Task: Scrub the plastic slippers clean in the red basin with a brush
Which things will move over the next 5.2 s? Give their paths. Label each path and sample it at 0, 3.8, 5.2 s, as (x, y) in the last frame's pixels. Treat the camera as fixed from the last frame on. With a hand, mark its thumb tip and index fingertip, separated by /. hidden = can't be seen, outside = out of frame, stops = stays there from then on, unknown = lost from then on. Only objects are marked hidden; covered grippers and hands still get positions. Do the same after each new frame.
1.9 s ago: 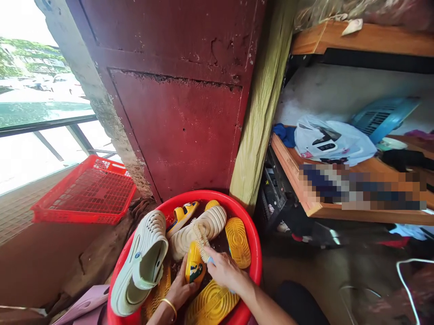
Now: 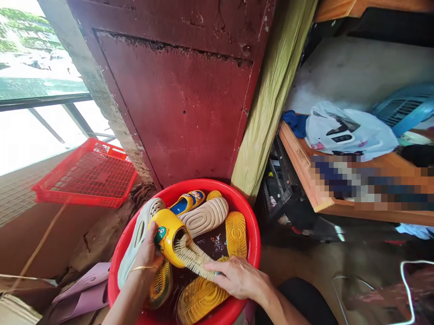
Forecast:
scrub brush with blue handle: hidden (209, 294) (226, 234)
yellow slipper with green cartoon: (173, 239) (193, 254) (210, 255)
left hand: (161, 223)/(166, 218) (181, 234)/(179, 228) (201, 253)/(194, 237)

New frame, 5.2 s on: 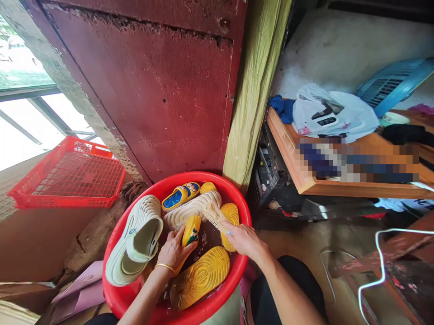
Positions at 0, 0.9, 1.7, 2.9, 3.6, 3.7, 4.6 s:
scrub brush with blue handle: (218, 221) (216, 222) (190, 225) (213, 203) (202, 206) (191, 215) (187, 256)
yellow slipper with green cartoon: (188, 239) (192, 251) stops
yellow slipper with teal insole: (201, 277) (206, 266) (167, 247) (178, 242) (157, 224) hidden hidden
left hand: (195, 241)/(188, 227) (199, 287)/(204, 253) (188, 232)/(189, 227) (174, 231)/(180, 227) (161, 225)/(163, 220) unknown
right hand: (229, 236)/(221, 221) (226, 236)/(216, 222) (207, 237)/(198, 224) (217, 219)/(213, 206) (212, 227)/(204, 214) (207, 236)/(198, 223) (201, 264)/(188, 253)

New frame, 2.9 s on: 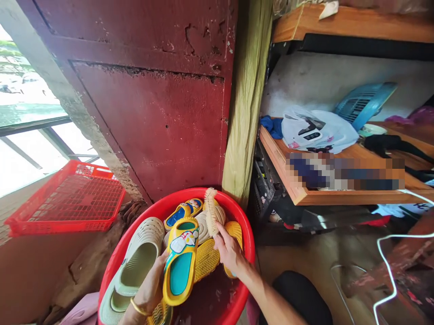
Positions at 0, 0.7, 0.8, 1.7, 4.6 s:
scrub brush with blue handle: (214, 219) (203, 223) (192, 234) (189, 279) (207, 242)
yellow slipper with teal insole: (181, 262) (161, 244) hidden hidden (204, 281)
left hand: (176, 252)/(181, 247) (163, 246)/(164, 241) unknown
right hand: (218, 235)/(214, 222) (214, 245)/(205, 232) (209, 255)/(199, 241) (204, 287)/(191, 275) (205, 241)/(209, 226)

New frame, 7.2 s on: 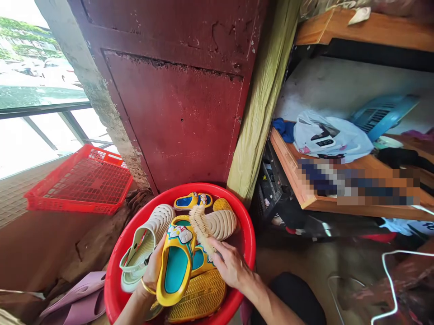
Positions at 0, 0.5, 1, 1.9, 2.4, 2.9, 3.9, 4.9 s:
scrub brush with blue handle: (205, 235) (223, 228) (240, 222) (223, 229) (219, 228) (215, 227) (209, 214) (217, 219)
yellow slipper with teal insole: (176, 262) (198, 276) (202, 274) stops
off-white clog: (216, 225) (216, 225) (210, 222) (176, 241) (166, 246) (154, 251) (182, 257) (192, 246)
left hand: (174, 232)/(184, 228) (201, 255)/(201, 251) (208, 245)/(209, 214) (172, 221)/(176, 217) unknown

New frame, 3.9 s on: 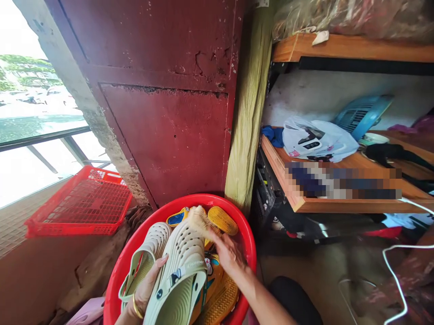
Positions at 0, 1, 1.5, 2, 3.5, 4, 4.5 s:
scrub brush with blue handle: (205, 227) (213, 231) (223, 235) (232, 239) (226, 221) (236, 219) (234, 218)
off-white clog: (178, 275) (184, 261) (188, 254) (169, 270) (216, 231) stops
right hand: (222, 247)/(209, 233) (219, 245)/(217, 226) (206, 262)/(195, 256) (231, 253)/(227, 240) (234, 239)/(233, 222) (238, 232)/(240, 215) (236, 232)/(236, 216)

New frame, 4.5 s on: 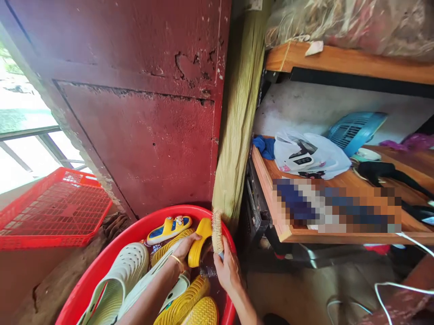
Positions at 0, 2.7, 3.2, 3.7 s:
scrub brush with blue handle: (218, 237) hidden (169, 313) (197, 259)
small yellow slipper: (200, 242) (162, 276) (154, 266) (157, 253)
left hand: (198, 240)/(207, 239) (156, 277)/(163, 265) (155, 267)/(155, 253) (157, 270)/(145, 245)
right hand: (218, 254)/(221, 233) (176, 293)/(172, 279) (180, 323)/outside (202, 271)/(197, 258)

